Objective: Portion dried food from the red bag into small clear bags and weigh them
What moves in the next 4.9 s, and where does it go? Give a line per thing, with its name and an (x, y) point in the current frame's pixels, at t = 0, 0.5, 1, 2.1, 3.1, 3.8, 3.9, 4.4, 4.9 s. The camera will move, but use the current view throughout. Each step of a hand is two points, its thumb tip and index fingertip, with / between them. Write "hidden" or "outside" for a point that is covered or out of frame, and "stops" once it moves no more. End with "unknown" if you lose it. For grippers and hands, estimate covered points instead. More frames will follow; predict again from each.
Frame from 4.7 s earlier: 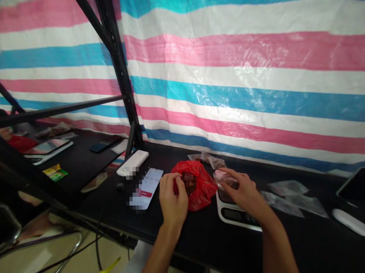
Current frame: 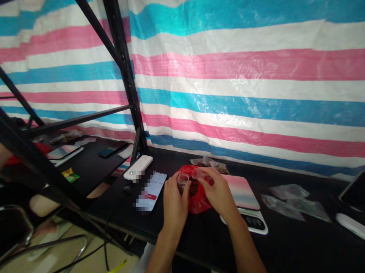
small clear bag of dried food: (182, 181) (198, 180) (234, 189) (235, 187) (232, 181) (236, 187) (236, 187) (236, 186) (215, 178)
small clear plastic scoop cup: (197, 174) hidden hidden hidden (193, 183) (193, 183) (193, 183) (193, 183) hidden
left hand: (186, 182)/(181, 173) (190, 182)/(184, 166) (194, 185)/(192, 174) (196, 186)/(196, 179) (166, 181)/(163, 178) (181, 185)/(181, 180) (183, 185)/(183, 181) (189, 186)/(190, 182) (206, 188)/(204, 177)
right hand: (199, 177)/(194, 169) (202, 186)/(198, 175) (242, 175)/(240, 169) (229, 187)/(234, 176) (228, 181)/(226, 177) (259, 175)/(256, 172) (256, 176)/(252, 173) (234, 183)/(233, 176) (215, 178)/(215, 178)

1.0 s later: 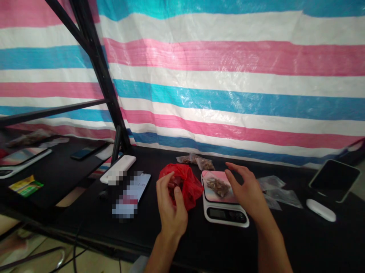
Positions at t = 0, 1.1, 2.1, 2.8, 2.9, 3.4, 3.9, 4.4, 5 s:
small clear bag of dried food: (217, 186) (219, 183) (215, 177) (220, 184) (220, 184) (220, 183) (198, 177) (184, 184) (189, 186)
left hand: (175, 186)/(174, 173) (177, 186)/(178, 179) (145, 184)/(142, 180) (162, 186)/(162, 182) (164, 187)/(163, 182) (170, 188)/(171, 183) (188, 188)/(187, 176) (177, 182)/(183, 177) (181, 180)/(186, 178)
right hand: (225, 171)/(224, 164) (213, 184)/(218, 172) (212, 178)/(211, 174) (241, 170)/(238, 167) (238, 171)/(235, 168) (218, 180)/(217, 172) (198, 176)/(198, 176) (190, 175)/(194, 169) (190, 176)/(190, 168)

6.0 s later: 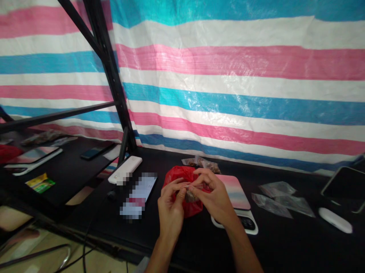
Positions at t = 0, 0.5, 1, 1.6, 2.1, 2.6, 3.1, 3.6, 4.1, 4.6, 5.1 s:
small clear bag of dried food: (191, 192) (237, 167) (221, 165) stops
small clear zip bag: (271, 206) (271, 206) (271, 206) (271, 206) (262, 200) (220, 185) (190, 184) (164, 187) (163, 190) (168, 191) (166, 188)
red plastic bag of dried food: (185, 190) (185, 190) (188, 193) (188, 194) (189, 193) (186, 192) (186, 192) (186, 192) (186, 192) (192, 197) (190, 196)
left hand: (185, 187)/(188, 188) (168, 185)/(171, 177) (169, 187)/(171, 179) (171, 187)/(173, 180) (170, 185)/(171, 179) (217, 200)/(204, 177) (193, 194)/(184, 176) (172, 191)/(167, 187) (174, 196)/(167, 188) (178, 198)/(174, 188) (175, 189)/(172, 184)
right hand: (188, 186)/(192, 173) (229, 162)/(232, 163) (227, 173)/(224, 170) (209, 171)/(204, 173) (260, 203)/(252, 190) (216, 183)/(218, 179) (194, 188)/(194, 189) (185, 189)/(176, 184) (203, 202)/(183, 191) (197, 199)/(183, 188) (194, 193)/(187, 185)

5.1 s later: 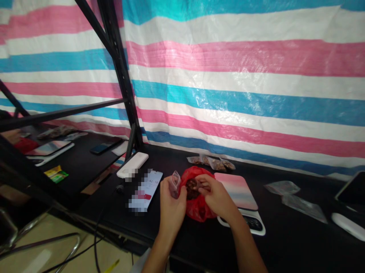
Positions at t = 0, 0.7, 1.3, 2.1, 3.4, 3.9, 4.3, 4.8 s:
small clear zip bag: (174, 184) (183, 191) (180, 189) (179, 182) (177, 189) (178, 188) stops
small clear plastic scoop cup: (195, 185) (187, 187) (197, 180) (197, 184) (196, 189) (198, 187) (194, 181) (194, 178)
left hand: (181, 186)/(178, 181) (184, 190)/(185, 184) (181, 187)/(181, 188) (189, 179)/(184, 181) (187, 188)/(183, 189) (188, 187)/(184, 187) stops
right hand: (201, 190)/(193, 182) (194, 190)/(179, 190) (201, 185)/(191, 177) (202, 189)/(194, 179) (205, 195)/(188, 184) (202, 191)/(190, 181) (199, 186)/(191, 175) (202, 182)/(189, 174)

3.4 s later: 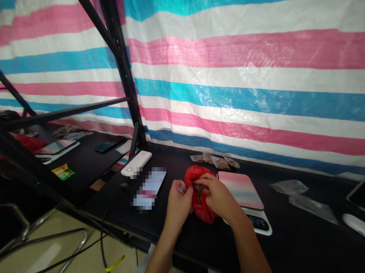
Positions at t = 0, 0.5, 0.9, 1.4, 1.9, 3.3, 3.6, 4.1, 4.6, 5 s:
small clear zip bag: (181, 187) (182, 186) (186, 187) (184, 186) (187, 197) (191, 181) (189, 180) (187, 181) (183, 178) (189, 182)
small clear plastic scoop cup: (200, 187) (202, 186) (198, 180) (198, 176) (204, 187) (207, 181) (207, 180) (206, 184) (205, 183) (203, 174)
left hand: (191, 186)/(187, 188) (192, 185)/(188, 186) (190, 184)/(190, 186) (191, 183)/(189, 185) (199, 202)/(189, 194) (198, 188)/(198, 181) (195, 188)/(195, 182) (196, 188)/(192, 183) (192, 185)/(187, 180) (195, 180)/(193, 181)
right hand: (209, 193)/(192, 183) (206, 189)/(194, 180) (203, 184)/(195, 174) (206, 180)/(193, 172) (210, 191)/(199, 183) (212, 187)/(203, 176) (212, 187)/(201, 175) (214, 191)/(204, 179) (209, 188)/(199, 177) (208, 180)/(200, 168)

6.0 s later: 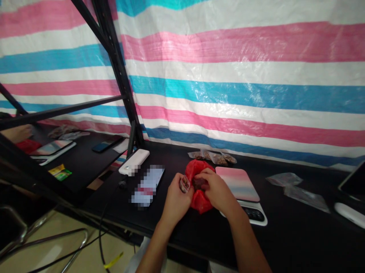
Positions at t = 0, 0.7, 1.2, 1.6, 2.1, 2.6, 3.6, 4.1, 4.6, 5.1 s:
small clear zip bag: (184, 184) (183, 182) (178, 179) (180, 178) (235, 182) (236, 183) (237, 184) (217, 177) (206, 177) (212, 176)
small clear plastic scoop cup: (200, 183) (191, 174) (199, 177) hidden hidden hidden hidden hidden hidden hidden
left hand: (191, 187)/(188, 185) (191, 179)/(188, 179) (185, 176)/(181, 174) (182, 180)/(179, 169) (214, 217)/(207, 181) (208, 197)/(207, 184) (197, 189)/(205, 187) (214, 185)/(210, 182) (211, 181)/(206, 178) (211, 189)/(203, 168)
right hand: (207, 188)/(190, 181) (196, 178)/(184, 171) (203, 177)/(196, 169) (188, 183)/(184, 185) (240, 168)/(239, 165) (257, 170)/(252, 167) (236, 171)/(240, 167) (219, 168)/(220, 158) (208, 167)/(206, 165) (220, 176)/(217, 175)

